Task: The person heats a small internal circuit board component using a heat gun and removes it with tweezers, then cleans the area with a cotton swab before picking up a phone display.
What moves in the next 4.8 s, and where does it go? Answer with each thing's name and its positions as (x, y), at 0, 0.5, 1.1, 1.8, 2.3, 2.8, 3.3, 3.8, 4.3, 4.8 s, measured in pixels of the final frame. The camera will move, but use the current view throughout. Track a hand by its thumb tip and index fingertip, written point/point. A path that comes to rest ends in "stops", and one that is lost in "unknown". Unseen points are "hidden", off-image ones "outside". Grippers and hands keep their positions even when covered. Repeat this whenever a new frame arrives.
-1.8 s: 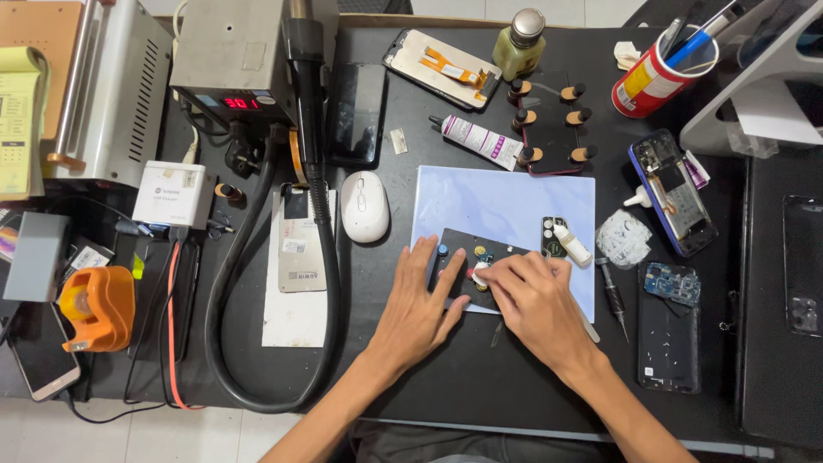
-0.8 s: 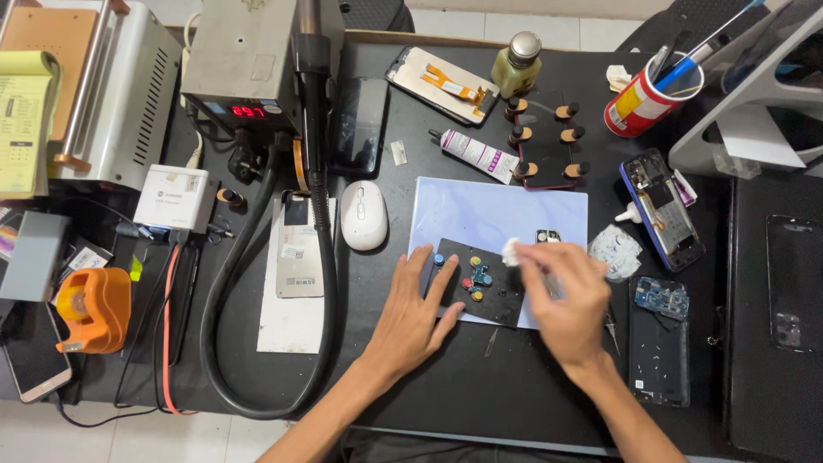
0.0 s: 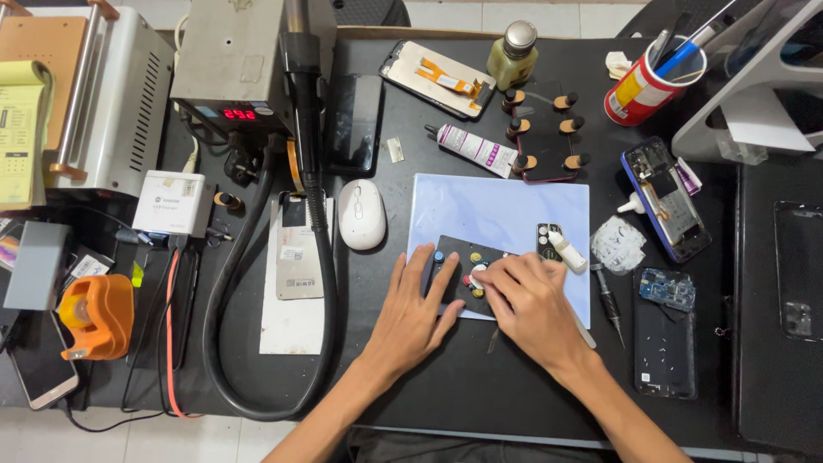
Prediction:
white cotton wad: (477, 274) (481, 272) (487, 268) (477, 275) (511, 250) (478, 275) (475, 278) (479, 266) (589, 225) (599, 229)
left hand: (461, 305)/(453, 256) (459, 306)/(453, 257) (460, 306)/(453, 256) (457, 306)/(450, 255) (457, 304)/(448, 253) (458, 306)/(449, 253) (458, 306)/(450, 254) (457, 306)/(450, 253) (463, 311)/(449, 253) (469, 321)/(447, 251)
right hand: (486, 287)/(480, 277) (490, 286)/(484, 275) (499, 282)/(491, 270) (487, 288)/(480, 276) (518, 263)/(513, 251) (488, 286)/(482, 276) (480, 296)/(473, 281) (485, 277)/(480, 265) (600, 233)/(598, 221) (492, 330)/(510, 242)

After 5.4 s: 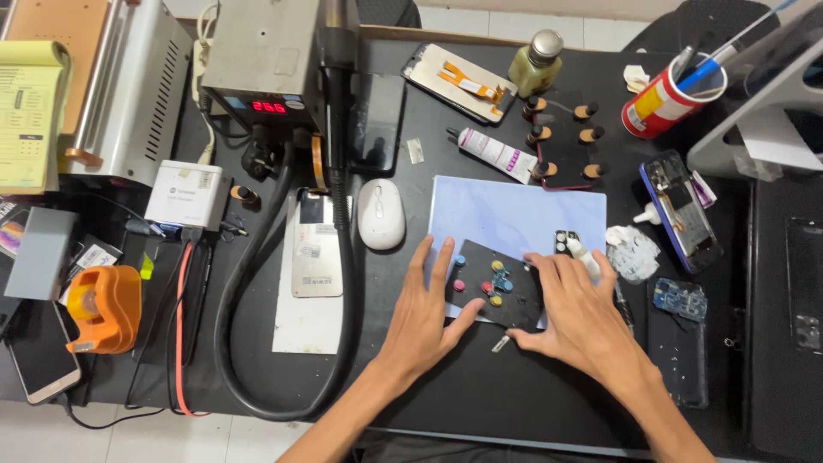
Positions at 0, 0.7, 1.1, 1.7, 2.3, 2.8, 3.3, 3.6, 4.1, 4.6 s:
black circuit board holder with colored pegs: (495, 284) (468, 215) (467, 206) (475, 202) stops
metal tweezers: hidden hidden hidden (593, 318) (603, 328) (640, 275) (640, 295) stops
left hand: (478, 304)/(443, 238) (476, 295)/(428, 230) (478, 299)/(434, 232) (470, 304)/(440, 244) (473, 307)/(453, 250) (476, 312)/(472, 266) (498, 355)/(514, 324) (484, 356)/(511, 326) (494, 352)/(516, 325) (497, 357)/(517, 329)
right hand: (514, 338)/(529, 252) (464, 260)/(512, 179) (467, 252)/(500, 181) (597, 317)/(608, 301) (587, 340)/(598, 326) (631, 302)/(641, 289) (521, 391)/(525, 345) (532, 401)/(544, 344) (576, 362)/(592, 370) (563, 323)/(556, 306)

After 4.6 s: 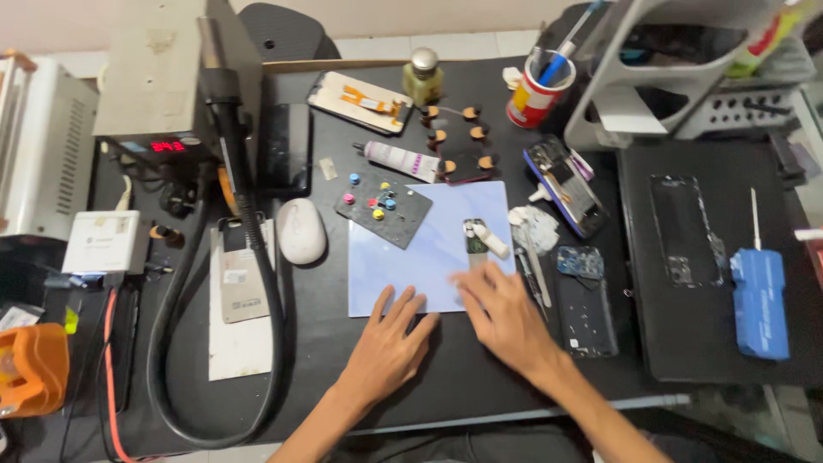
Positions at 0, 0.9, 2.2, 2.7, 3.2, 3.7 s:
phone display with orange flex cable: (360, 103) (342, 95) (396, 276) (409, 281) (391, 274) (394, 275)
left hand: (424, 343)/(434, 312) (426, 339)/(433, 307) (399, 297)/(410, 277) (407, 308)/(416, 286) (378, 292)/(395, 278) (379, 294)/(392, 275)
right hand: (464, 297)/(456, 283) (364, 129)/(353, 69) (400, 326)/(419, 250) (413, 334)/(441, 260) (412, 339)/(437, 262) (413, 342)/(435, 267)

